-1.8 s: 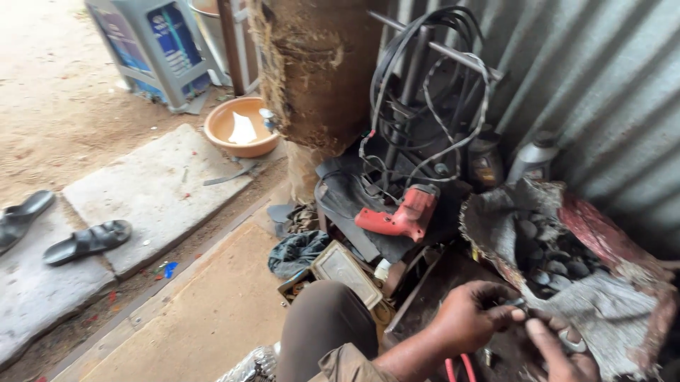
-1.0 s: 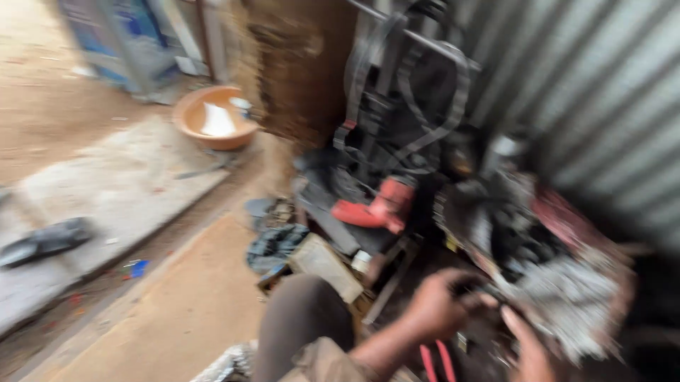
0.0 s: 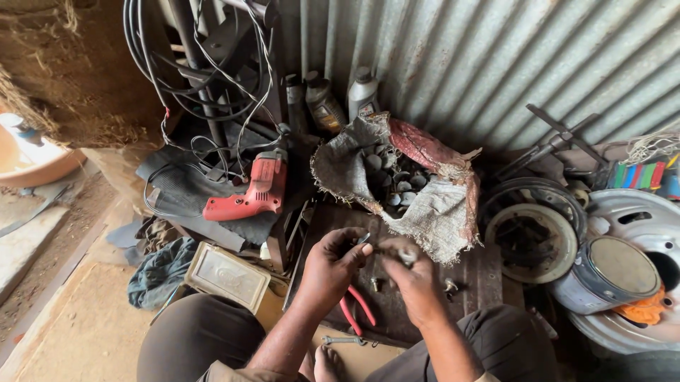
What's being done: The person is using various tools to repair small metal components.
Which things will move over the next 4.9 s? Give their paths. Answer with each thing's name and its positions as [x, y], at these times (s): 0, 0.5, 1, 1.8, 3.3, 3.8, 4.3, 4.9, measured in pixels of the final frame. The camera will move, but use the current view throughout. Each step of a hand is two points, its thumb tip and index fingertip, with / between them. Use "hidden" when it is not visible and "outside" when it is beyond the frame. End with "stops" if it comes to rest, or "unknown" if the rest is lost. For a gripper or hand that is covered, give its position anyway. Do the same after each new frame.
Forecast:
small steel open-end wrench: [406, 258] [408, 259] [411, 261] [408, 261] hidden hidden hidden [430, 272]
left hand: [369, 246]/[366, 236] [370, 247]/[366, 235] [370, 247]/[365, 235] [369, 249]/[362, 238] [383, 252]/[375, 233] unknown
right hand: [387, 258]/[384, 251] [389, 253]/[384, 250] [392, 254]/[386, 253] [391, 255]/[386, 252] [404, 252]/[389, 249] unknown

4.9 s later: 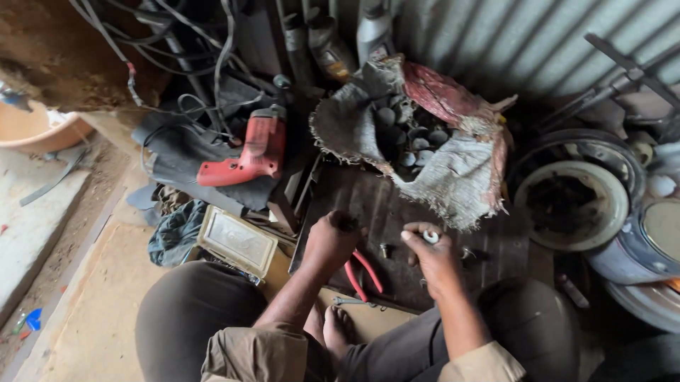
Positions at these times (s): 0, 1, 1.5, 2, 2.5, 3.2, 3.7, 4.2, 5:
small steel open-end wrench: [430, 239] hidden hidden hidden [392, 262] hidden hidden hidden hidden
folded brown banknote: hidden hidden outside outside [137, 274] [344, 266] [346, 267] [345, 269] [348, 275]
left hand: [364, 228]/[351, 220] outside unknown

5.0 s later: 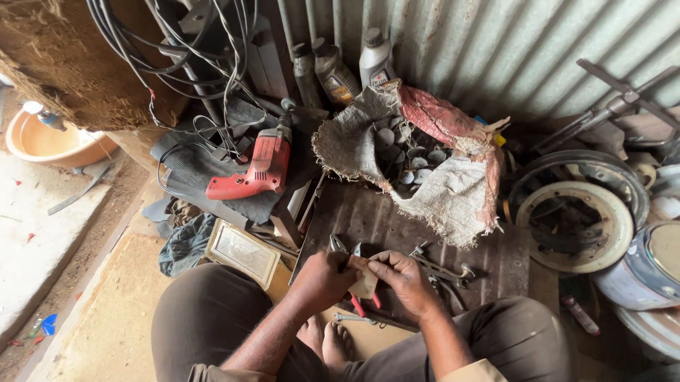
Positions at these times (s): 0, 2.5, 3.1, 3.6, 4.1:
left hand: [358, 271]/[356, 269] [322, 329]/[317, 313] [321, 330]/[314, 314] [313, 284]/[307, 276] [350, 271]/[344, 266]

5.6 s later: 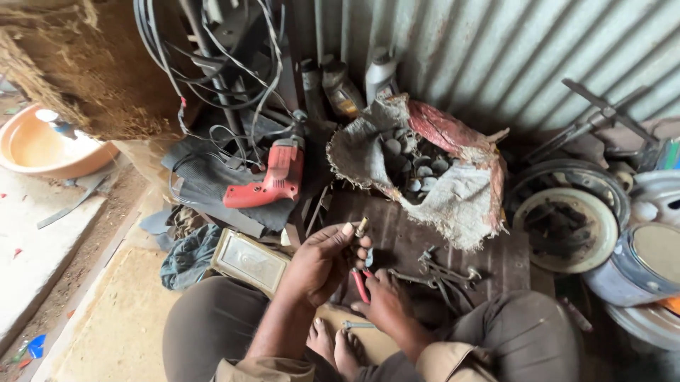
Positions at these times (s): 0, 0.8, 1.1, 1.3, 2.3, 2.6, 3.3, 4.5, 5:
red-handled pliers: [361, 282] [408, 279] [378, 291] [364, 296] [367, 286] [376, 263] [330, 248] [372, 276] [376, 289]
small steel open-end wrench: [412, 279] [412, 279] [412, 279] [412, 279] [412, 279] [412, 279] [412, 279] [415, 256] [422, 261]
brass tire valve stem: [360, 228] [343, 229] [346, 237] [350, 244] [354, 249] [370, 222] [317, 204] [395, 237] [408, 258]
left hand: [346, 227]/[361, 229] [332, 224]/[343, 221] [332, 220]/[352, 232] [339, 225]/[359, 238] [348, 234]/[364, 250] [347, 233]/[376, 237] [349, 239]/[358, 251] [385, 300]/[393, 294] [388, 315]/[389, 318]
right hand: [354, 304]/[369, 284] [412, 324]/[393, 299] unknown

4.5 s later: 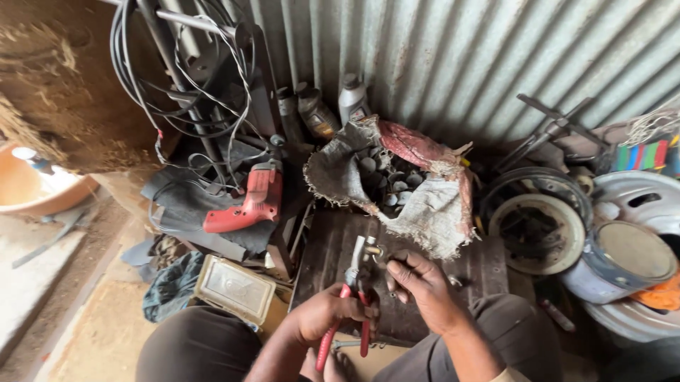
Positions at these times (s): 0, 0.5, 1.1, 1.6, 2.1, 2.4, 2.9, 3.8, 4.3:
small steel open-end wrench: [391, 265] [398, 270] [420, 254] [415, 251] [380, 265] [379, 266] [400, 271] [393, 272] [385, 283]
brass tire valve stem: [372, 249] [385, 269] [368, 251] [363, 248] [360, 246] [361, 246] [378, 262] [363, 246] [374, 259]
left hand: [366, 311]/[374, 305] [369, 326]/[371, 329] [360, 314]/[368, 314] [358, 311]/[368, 315] [355, 310]/[367, 308] [355, 311]/[366, 309] [363, 324]/[369, 326] [359, 301]/[359, 304] [360, 314]/[363, 321]
right hand: [395, 266]/[384, 265] [400, 276]/[391, 273] [434, 245]/[425, 241] [433, 256]/[431, 256] [401, 282]/[389, 276] [398, 280]/[385, 275] [416, 278]/[408, 275] [401, 291]/[391, 296] [395, 288]/[384, 294]

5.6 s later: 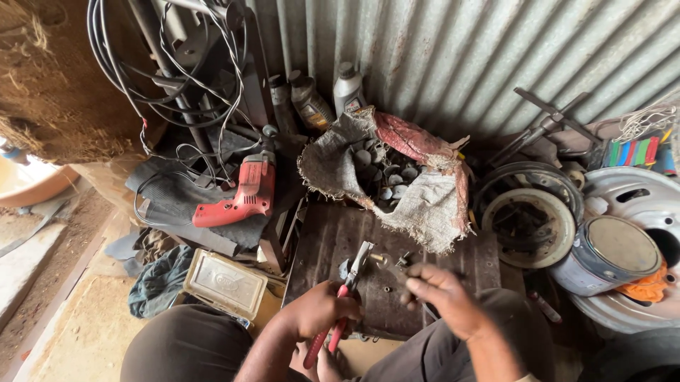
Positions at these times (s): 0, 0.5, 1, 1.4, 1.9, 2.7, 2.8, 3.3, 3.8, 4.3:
small steel open-end wrench: [402, 278] [381, 279] [399, 262] [396, 252] [382, 272] [425, 242] [407, 257] [374, 290] [383, 271] [401, 261]
brass tire valve stem: [377, 257] [376, 254] [385, 266] [364, 245] [372, 255] [376, 259] [376, 258] [372, 253] [372, 255] [365, 248]
left hand: [359, 311]/[355, 315] [361, 312]/[364, 314] [361, 319]/[360, 325] [350, 304]/[352, 310] [354, 312]/[355, 318] [353, 312]/[350, 319] [354, 310]/[351, 317] [352, 308]/[351, 313] [350, 310]/[347, 316] [349, 300]/[345, 308]
right hand: [412, 281]/[403, 283] [391, 285]/[379, 279] [406, 265]/[397, 262] [404, 262]/[396, 264] [390, 277]/[380, 276] [424, 240]/[418, 237] [414, 257]/[404, 261] [381, 292]/[369, 296] [385, 273]/[376, 272] [405, 265]/[398, 268]

